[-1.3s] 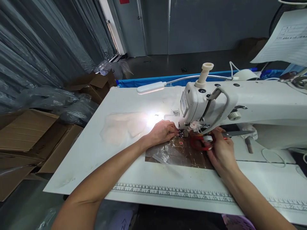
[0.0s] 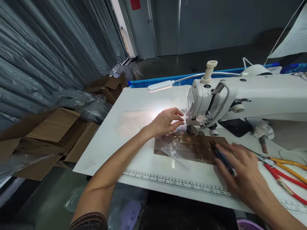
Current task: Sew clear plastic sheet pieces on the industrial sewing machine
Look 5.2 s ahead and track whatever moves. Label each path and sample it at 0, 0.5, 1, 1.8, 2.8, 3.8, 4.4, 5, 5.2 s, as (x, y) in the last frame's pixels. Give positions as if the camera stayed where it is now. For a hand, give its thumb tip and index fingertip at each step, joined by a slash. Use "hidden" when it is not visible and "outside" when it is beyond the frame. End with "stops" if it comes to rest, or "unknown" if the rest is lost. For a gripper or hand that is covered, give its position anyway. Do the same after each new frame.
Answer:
blue thread snips: (224, 160) (241, 149) stops
large clear plastic sheet: (175, 153) (177, 151) (175, 151) (175, 149) (186, 152) (184, 149) (190, 146) (176, 146) (177, 146)
small clear plastic piece: hidden hidden (162, 113) (164, 109) (177, 147) (175, 140) (181, 139) (173, 141) (175, 139)
left hand: (183, 125)/(183, 126) (174, 147)/(172, 147) (163, 111)/(163, 111) (168, 108)/(168, 101) (177, 152)/(172, 150) (173, 129)/(167, 131) (177, 144)/(180, 141) (178, 151)/(175, 134) (174, 147)/(173, 134)
right hand: (223, 164)/(219, 147) (188, 157)/(182, 140) (189, 151)/(187, 151) (188, 148)/(186, 152) (197, 158)/(193, 152) (192, 154)/(191, 152) (202, 137)/(214, 144) (182, 149)/(177, 145) (194, 152)/(185, 145)

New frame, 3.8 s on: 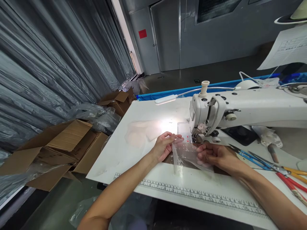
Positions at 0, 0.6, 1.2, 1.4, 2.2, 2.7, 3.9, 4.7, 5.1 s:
large clear plastic sheet: (191, 157) (196, 154) (181, 153) (182, 154) (185, 149) (185, 150) (186, 151) stops
small clear plastic piece: (181, 147) (187, 147) (180, 148) (182, 147) (185, 142) (185, 143) (191, 143) stops
left hand: (179, 136)/(173, 139) (184, 151)/(186, 149) (185, 158)/(181, 142) (181, 154)/(180, 142) (179, 146)/(173, 135) (179, 146)/(173, 135) (193, 146)/(194, 141) stops
right hand: (199, 161)/(198, 159) (208, 145)/(221, 152) (188, 155)/(184, 152) (200, 160)/(191, 153) (201, 154)/(191, 147) (202, 156)/(191, 149) (203, 156)/(193, 150) stops

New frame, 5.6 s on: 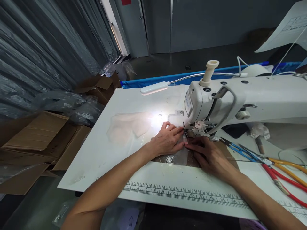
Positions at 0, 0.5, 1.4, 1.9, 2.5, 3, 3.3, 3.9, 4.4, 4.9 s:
large clear plastic sheet: (177, 150) (177, 150) (177, 150) (177, 150) (179, 149) (178, 147) (177, 146) (182, 149) (182, 152) (183, 149)
left hand: (185, 143)/(184, 135) (185, 144)/(185, 135) (186, 145)/(185, 135) (185, 143)/(185, 134) (185, 149)/(184, 142) (183, 136)/(180, 132) (177, 130)/(176, 127) (182, 155)/(179, 154) (182, 150)/(180, 152) (183, 149)/(183, 150)
right hand: (195, 153)/(185, 147) (195, 154)/(185, 146) (196, 154)/(185, 147) (195, 153)/(185, 145) (195, 153)/(185, 141) (195, 153)/(185, 143) (196, 152)/(186, 143) (198, 149)/(189, 143) (190, 159)/(185, 149) (196, 156)/(186, 149)

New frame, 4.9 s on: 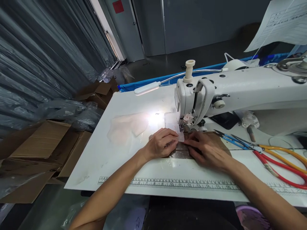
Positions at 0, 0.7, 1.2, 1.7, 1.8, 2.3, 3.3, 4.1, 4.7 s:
left hand: (178, 143)/(178, 144) (179, 147)/(179, 148) (179, 149)/(178, 149) (180, 154)/(180, 152) (179, 155)/(180, 153) (177, 153)/(180, 150) (177, 148)/(180, 138) (179, 145)/(178, 133) (179, 143)/(178, 131)
right hand: (191, 149)/(182, 143) (192, 138)/(183, 135) (191, 140)/(182, 134) (190, 142)/(181, 137) (190, 144)/(181, 139) (189, 143)/(183, 136) (190, 144)/(182, 136) (196, 134)/(193, 136) (196, 134)/(193, 134)

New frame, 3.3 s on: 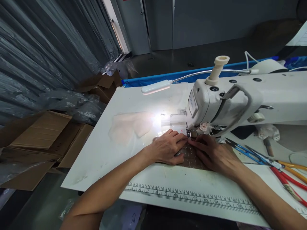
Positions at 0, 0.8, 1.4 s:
left hand: (184, 155)/(187, 144) (186, 152)/(185, 138) (187, 150)/(185, 135)
right hand: (197, 151)/(189, 142) (207, 142)/(202, 142) (206, 141)/(202, 140)

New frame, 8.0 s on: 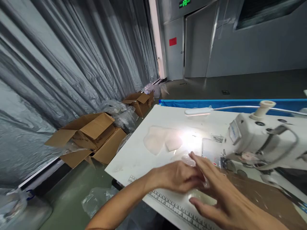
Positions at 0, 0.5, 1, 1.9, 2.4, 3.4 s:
large clear plastic sheet: (197, 179) (226, 192) (220, 186) (227, 184) (227, 180) (229, 183)
small clear plastic piece: hidden (188, 140) (192, 131) (217, 169) (217, 166) (222, 171)
left hand: (200, 185)/(204, 187) (192, 140)/(193, 138) (197, 125)/(195, 124) (214, 164)/(212, 167) (210, 153)/(202, 155) (222, 187)/(222, 169)
right hand: (200, 202)/(196, 159) (231, 187)/(228, 185) (233, 189)/(228, 186) (240, 189)/(233, 184) (246, 172)/(240, 178) (243, 188)/(256, 194)

